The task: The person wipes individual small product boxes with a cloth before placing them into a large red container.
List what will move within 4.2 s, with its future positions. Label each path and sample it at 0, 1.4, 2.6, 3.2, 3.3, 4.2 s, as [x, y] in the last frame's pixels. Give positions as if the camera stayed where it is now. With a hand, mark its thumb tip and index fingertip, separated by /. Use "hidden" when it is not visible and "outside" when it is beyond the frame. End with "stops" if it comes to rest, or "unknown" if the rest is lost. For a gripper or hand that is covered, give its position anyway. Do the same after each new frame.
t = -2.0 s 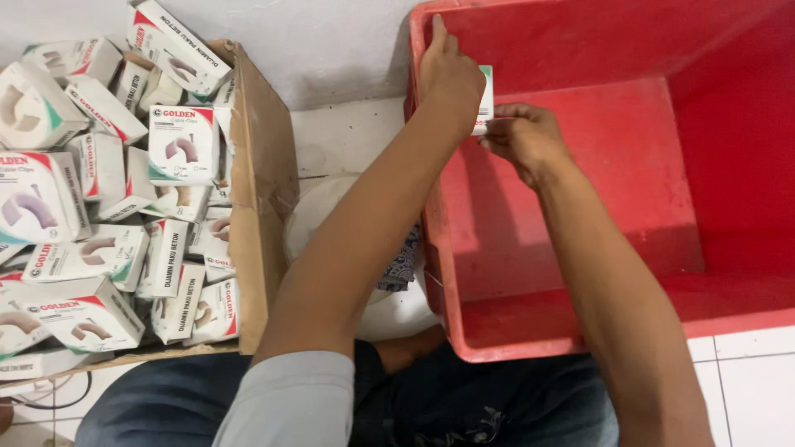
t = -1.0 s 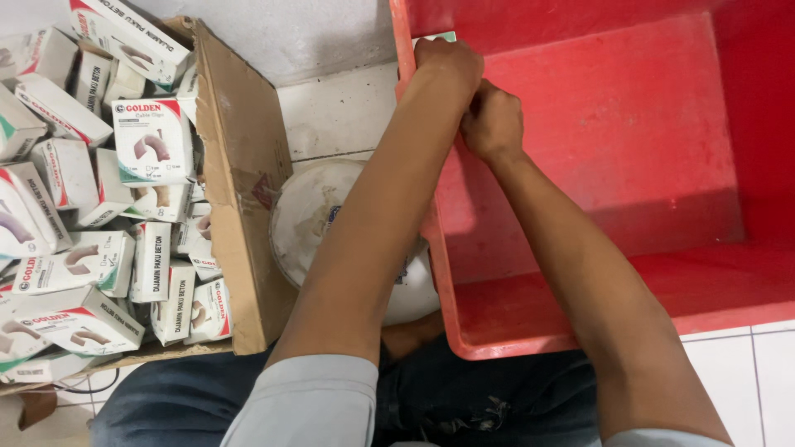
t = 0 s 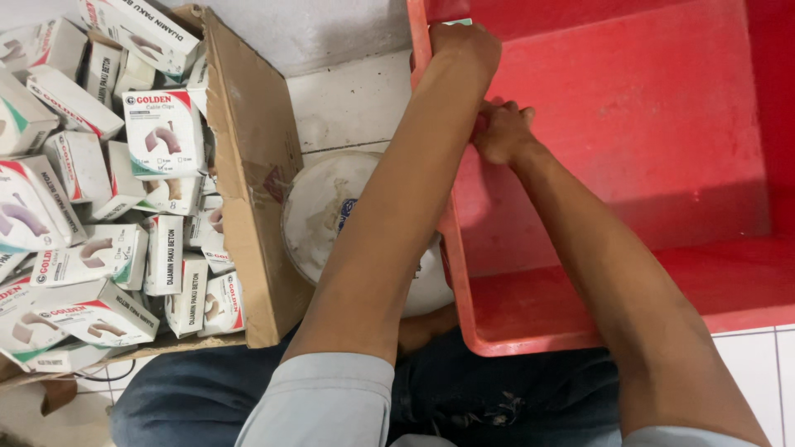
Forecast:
white Golden cable clip box: [97, 315] [97, 315] [307, 237] [315, 235] [319, 236] [321, 244]
blue patterned cloth: [417, 264] [417, 264] [366, 246] [382, 281] [372, 296] [391, 308]
left hand: [469, 83]/[475, 69] outside [292, 296]/[257, 240] [320, 287]/[269, 206] [324, 289]/[275, 206] [329, 292]/[290, 213]
right hand: [475, 134]/[464, 122] [216, 299]/[193, 281] [335, 304]/[320, 247] [394, 301]/[343, 271] [370, 299]/[332, 271] [397, 358]/[385, 348]

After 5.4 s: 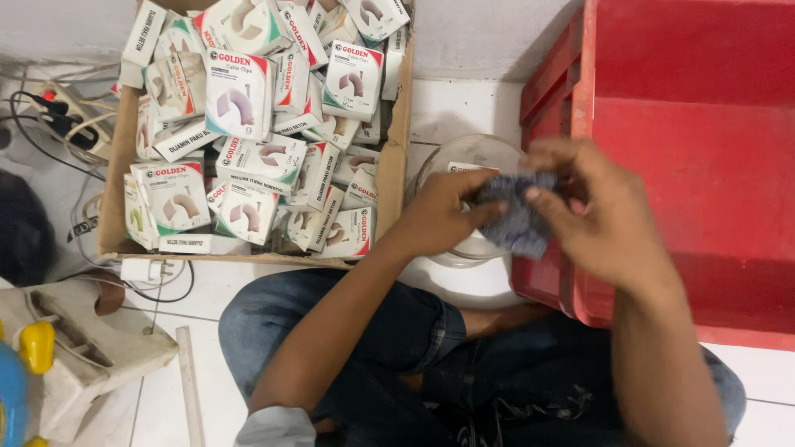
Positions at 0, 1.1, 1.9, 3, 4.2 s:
white Golden cable clip box: [467, 171] [467, 171] [475, 194] [474, 204] [480, 199]
blue patterned cloth: [515, 211] [510, 187] [493, 219] [495, 193] [499, 200]
left hand: [505, 207]/[505, 204] [498, 178]/[496, 159] [464, 245]/[470, 162] [460, 246]/[471, 160] [458, 242]/[464, 149]
right hand: [532, 194]/[533, 151] [530, 176]/[536, 160] [492, 236]/[469, 220] [487, 211]/[466, 190] [482, 214]/[467, 196]

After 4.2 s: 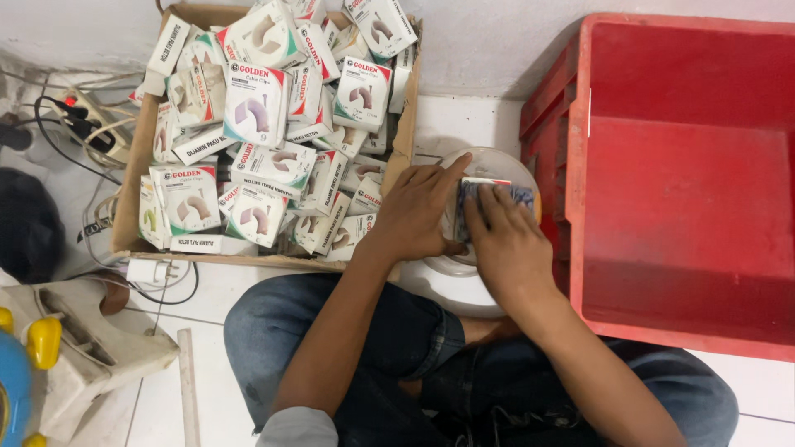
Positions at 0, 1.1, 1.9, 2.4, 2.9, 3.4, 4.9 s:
blue patterned cloth: [497, 205] [495, 231] [512, 203] [517, 228] [548, 199] [521, 206] [523, 235]
left hand: [458, 245]/[464, 157] [455, 241]/[463, 157] [460, 251]/[465, 162] [478, 252]/[473, 173] [503, 238]/[477, 169] [486, 238]/[506, 179] [476, 258]/[490, 174]
right hand: [481, 218]/[467, 201] [479, 243]/[467, 229] [519, 233]/[517, 191] [521, 235]/[515, 210] [565, 218]/[552, 193] [525, 217]/[519, 179] [530, 233]/[508, 203]

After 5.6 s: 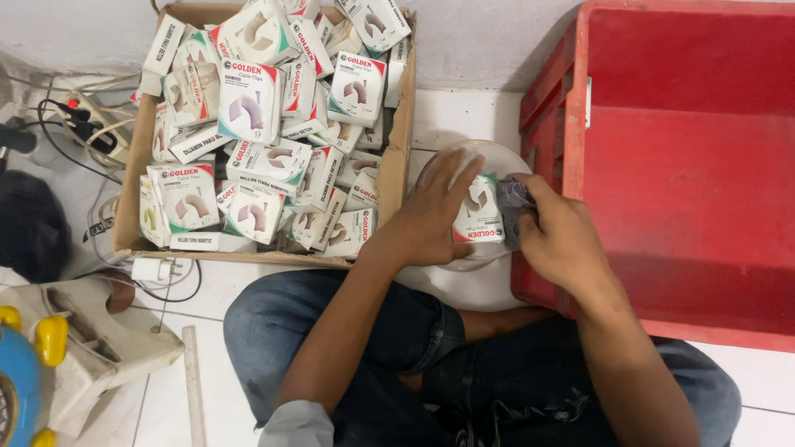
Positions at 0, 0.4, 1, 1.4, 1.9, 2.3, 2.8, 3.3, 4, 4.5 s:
white Golden cable clip box: [479, 209] [482, 206] [486, 200] [496, 197] [489, 192] [485, 189] [489, 190] [488, 220] [482, 202] [482, 193]
blue patterned cloth: [514, 206] [523, 194] [536, 180] [535, 175] [518, 202] [525, 196] [517, 208] [502, 189] [486, 231] [482, 219]
left hand: [472, 253]/[480, 162] [468, 250]/[473, 175] [472, 171]/[466, 199] [492, 211]/[486, 169] [509, 229]/[497, 154] [489, 225]/[502, 163] [473, 235]/[494, 152] [476, 254]/[490, 179] [447, 233]/[464, 149] [461, 248]/[465, 155]
right hand: [523, 215]/[513, 183] [535, 205]/[522, 168] [552, 196]/[550, 155] [550, 196]/[546, 159] [520, 210]/[512, 174] [535, 203]/[528, 170] [528, 212]/[518, 177] [526, 217]/[510, 184] [488, 255]/[464, 230] [493, 245]/[467, 217]

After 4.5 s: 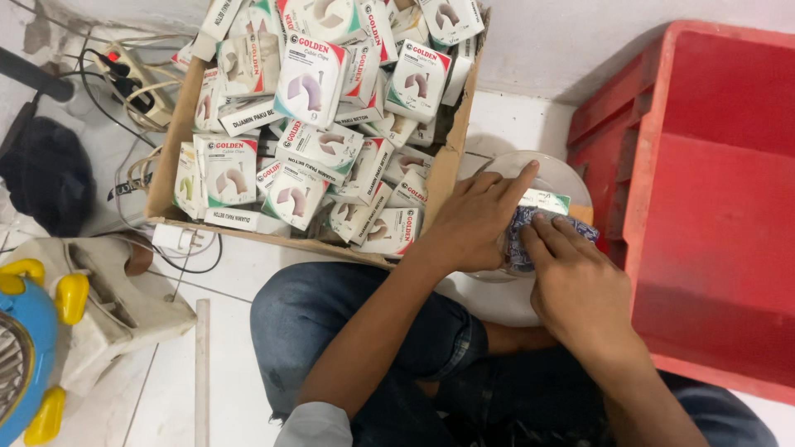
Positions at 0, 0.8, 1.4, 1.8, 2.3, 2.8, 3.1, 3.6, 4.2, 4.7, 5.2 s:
white Golden cable clip box: [542, 207] [546, 206] [542, 211] [544, 204] [547, 208] [549, 207] [548, 209] [549, 211] [548, 208] [544, 211] [532, 222]
blue patterned cloth: [542, 236] [542, 235] [541, 250] [534, 241] [543, 243] [548, 241] [555, 231] [553, 237] [553, 232] [553, 224] [562, 214]
left hand: [508, 261]/[531, 165] [505, 239]/[538, 170] [512, 266]/[535, 169] [513, 235]/[535, 157] [503, 244]/[538, 162] [510, 253]/[542, 172] [517, 262]/[536, 164] [517, 263]/[537, 166] [514, 262]/[536, 171] [525, 276]/[536, 189] [531, 265]/[538, 188]
right hand: [550, 264]/[525, 231] [548, 263]/[528, 227] [564, 283]/[534, 243] [545, 270]/[525, 229] [544, 265]/[530, 233] [548, 260]/[536, 230] [553, 257]/[542, 222] [556, 261]/[537, 233] [551, 256]/[531, 226] [545, 250]/[525, 222] [556, 243]/[545, 205]

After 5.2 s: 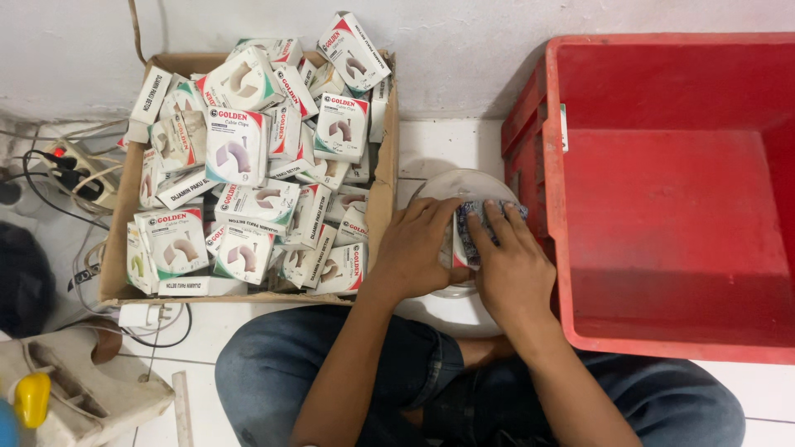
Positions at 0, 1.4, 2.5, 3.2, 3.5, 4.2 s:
white Golden cable clip box: [462, 236] [461, 240] [470, 247] [489, 256] [579, 222] [594, 110]
blue patterned cloth: [487, 223] [482, 221] [499, 214] [477, 187] stops
left hand: [469, 275]/[461, 204] [463, 278]/[455, 197] [459, 283]/[459, 202] [477, 299]/[470, 206] [563, 272]/[544, 181] [573, 129]/[565, 115]
right hand: [489, 251]/[471, 218] [482, 251]/[458, 224] [525, 243]/[510, 213] [520, 202]/[523, 166] [588, 254]/[594, 198] [584, 136]/[588, 123]

